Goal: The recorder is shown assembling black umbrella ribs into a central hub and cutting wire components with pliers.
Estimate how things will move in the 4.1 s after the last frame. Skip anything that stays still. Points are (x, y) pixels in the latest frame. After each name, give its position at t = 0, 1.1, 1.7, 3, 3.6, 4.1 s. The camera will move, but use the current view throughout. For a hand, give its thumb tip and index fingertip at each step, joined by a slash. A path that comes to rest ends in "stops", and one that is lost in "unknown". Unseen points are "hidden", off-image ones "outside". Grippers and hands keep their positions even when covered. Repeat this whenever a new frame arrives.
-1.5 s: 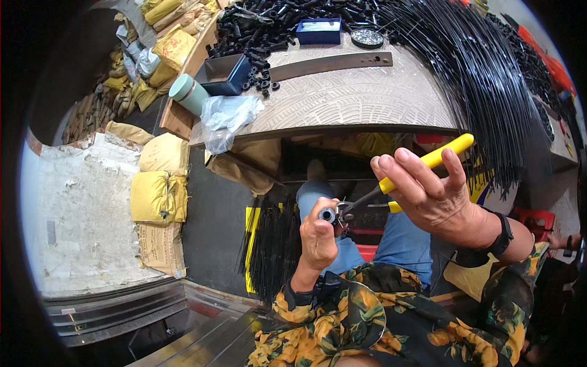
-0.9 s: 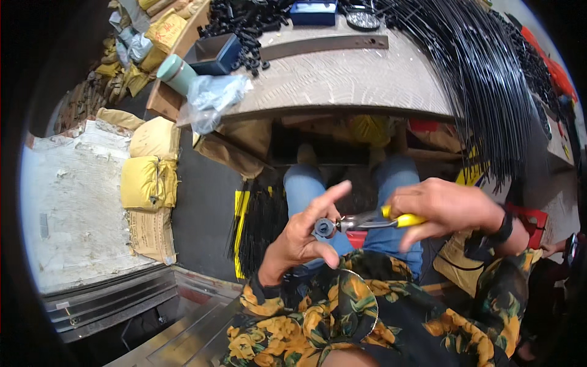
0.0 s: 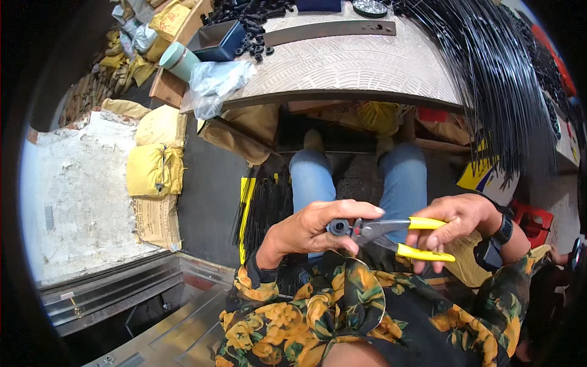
yellow-handled pliers: (394, 236) outside outside (427, 176) (430, 197) (371, 161)
umbrella rib assembly with black hub: (338, 228) (336, 186) (310, 169) (355, 204) (350, 210) (318, 195)
left hand: (351, 259)/(376, 213) (330, 195)/(355, 169) (301, 169)/(332, 160) (350, 215)/(369, 195) (344, 225)/(360, 200) (313, 203)/(334, 187)
right hand: (427, 246)/(400, 244) (395, 9)/(398, 14) (381, 9)/(383, 4) (373, 212)/(370, 202) (355, 218)/(360, 208) (337, 201)/(336, 183)

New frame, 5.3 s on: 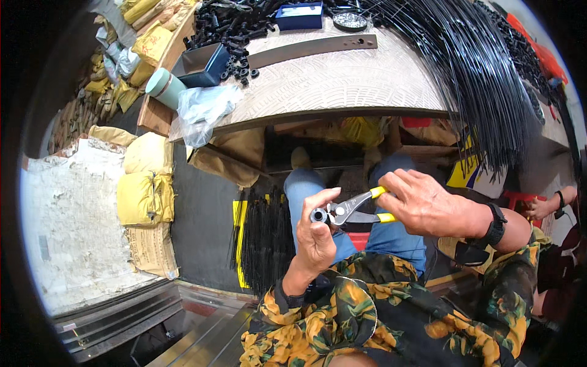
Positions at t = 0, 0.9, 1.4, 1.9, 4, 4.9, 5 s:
yellow-handled pliers: (360, 207) (371, 111) (373, 72) stops
umbrella rib assembly with black hub: (319, 217) (220, 227) (262, 228) hidden hidden hidden hidden
bundle of black umbrella ribs: hidden hidden hidden (460, 44) outside outside outside
left hand: (318, 228)/(330, 192) (186, 250)/(198, 201) (238, 217)/(239, 209) (279, 204)/(269, 196) (441, 142)/(436, 96) (362, 207)/(354, 179) (349, 229)/(343, 201)
right hand: (395, 213)/(393, 203) (377, 131)/(383, 107) (406, 57)/(412, 52) (437, 44)/(451, 41) unknown

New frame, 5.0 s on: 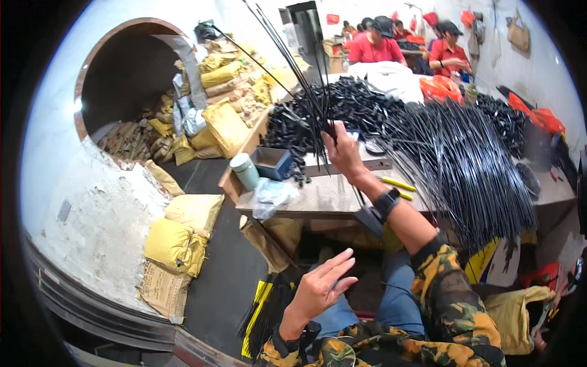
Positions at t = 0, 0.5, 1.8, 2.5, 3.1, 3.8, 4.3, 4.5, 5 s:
bundle of black umbrella ribs: (326, 128) (285, 248) (304, 270) (317, 238) (319, 235) (365, 215) (405, 169) (401, 148) (343, 157)
left hand: (354, 277)/(352, 257) (280, 232)/(295, 224) (277, 238)/(283, 228) (322, 238)/(329, 225) (326, 240)/(328, 220) (103, 347)/(107, 332) (170, 75)/(185, 74) (305, 107)/(326, 120) (343, 150)/(355, 147)
right hand: (322, 134)/(326, 126) (320, 275)/(311, 250) (475, 256)/(470, 250) (337, 252)/(331, 257) (336, 256)/(338, 246) (374, 228)/(365, 234) (401, 184)/(386, 191) (391, 153)/(380, 162) (347, 181)/(343, 181)

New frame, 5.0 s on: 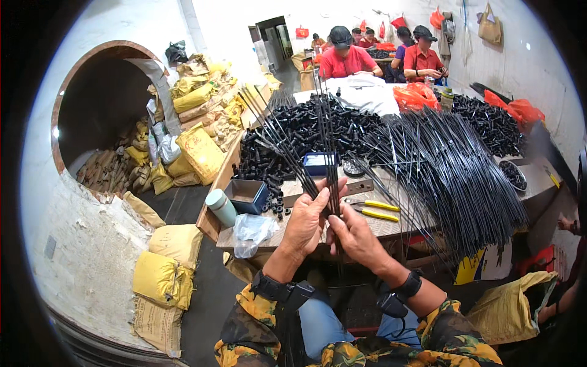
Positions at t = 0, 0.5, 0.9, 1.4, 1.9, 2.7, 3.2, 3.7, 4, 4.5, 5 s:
bundle of black umbrella ribs: (326, 193) (315, 209) (326, 217) (318, 217) (320, 240) (339, 239) (339, 231) (337, 230) (335, 231) (330, 237) hidden
left hand: (325, 186)/(337, 180) (319, 201)/(322, 188) (322, 209)/(326, 201) (305, 199)/(313, 165) (326, 267)/(331, 227) (339, 248)/(347, 225) (338, 242)/(347, 223) (341, 254)/(344, 221) (342, 253)/(340, 222) (326, 240)/(337, 220) unknown
right hand: (333, 217)/(328, 217) (331, 236)/(323, 241) (332, 249)/(327, 249) (331, 245)/(329, 246) (334, 267)/(332, 269) (406, 257)/(417, 248) (313, 170)/(328, 172) (319, 157)/(323, 156) (324, 161)/(326, 161) (342, 180)/(338, 179) (350, 182)/(338, 179)

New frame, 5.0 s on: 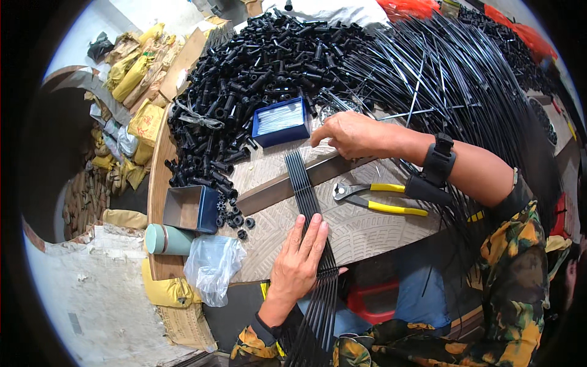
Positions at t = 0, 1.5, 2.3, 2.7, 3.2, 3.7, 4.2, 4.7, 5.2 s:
single black umbrella rib: hidden hidden hidden hidden hidden (290, 277) (269, 272) (265, 266) (267, 259)
short metal wire: (305, 147) (309, 132) (308, 138) hidden hidden hidden hidden hidden hidden
right hand: (336, 145)/(315, 142) (318, 143)/(317, 140) (321, 140)/(314, 137) (340, 143)/(298, 147) (336, 150)/(303, 147) (327, 153)/(302, 150) (325, 154)/(302, 151) (326, 150)/(315, 143) (315, 148)/(310, 141)

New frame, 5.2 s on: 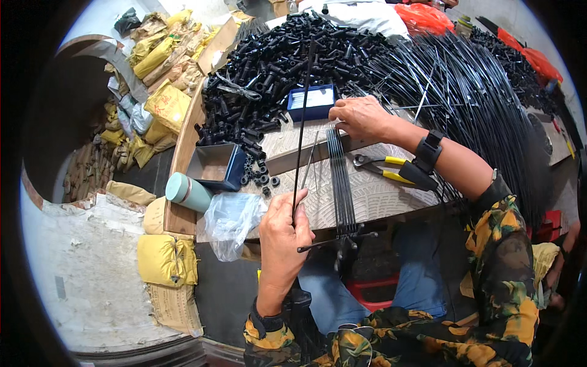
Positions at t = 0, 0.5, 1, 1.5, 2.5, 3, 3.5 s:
single black umbrella rib: (294, 206) (297, 202) (299, 199) (300, 197) (304, 191) (304, 193) (304, 206)
left hand: (300, 210)/(304, 193) (302, 205)/(306, 190) (301, 200)/(305, 188) (303, 203)/(306, 190) (306, 205)/(308, 189) (306, 205)/(309, 188) (313, 213)/(314, 192)
right hand: (340, 127)/(337, 120) (330, 166)/(310, 165) (326, 174)/(305, 168) (327, 178)/(308, 172) (315, 168)/(295, 150) (314, 164)/(299, 143) (338, 170)/(336, 163)

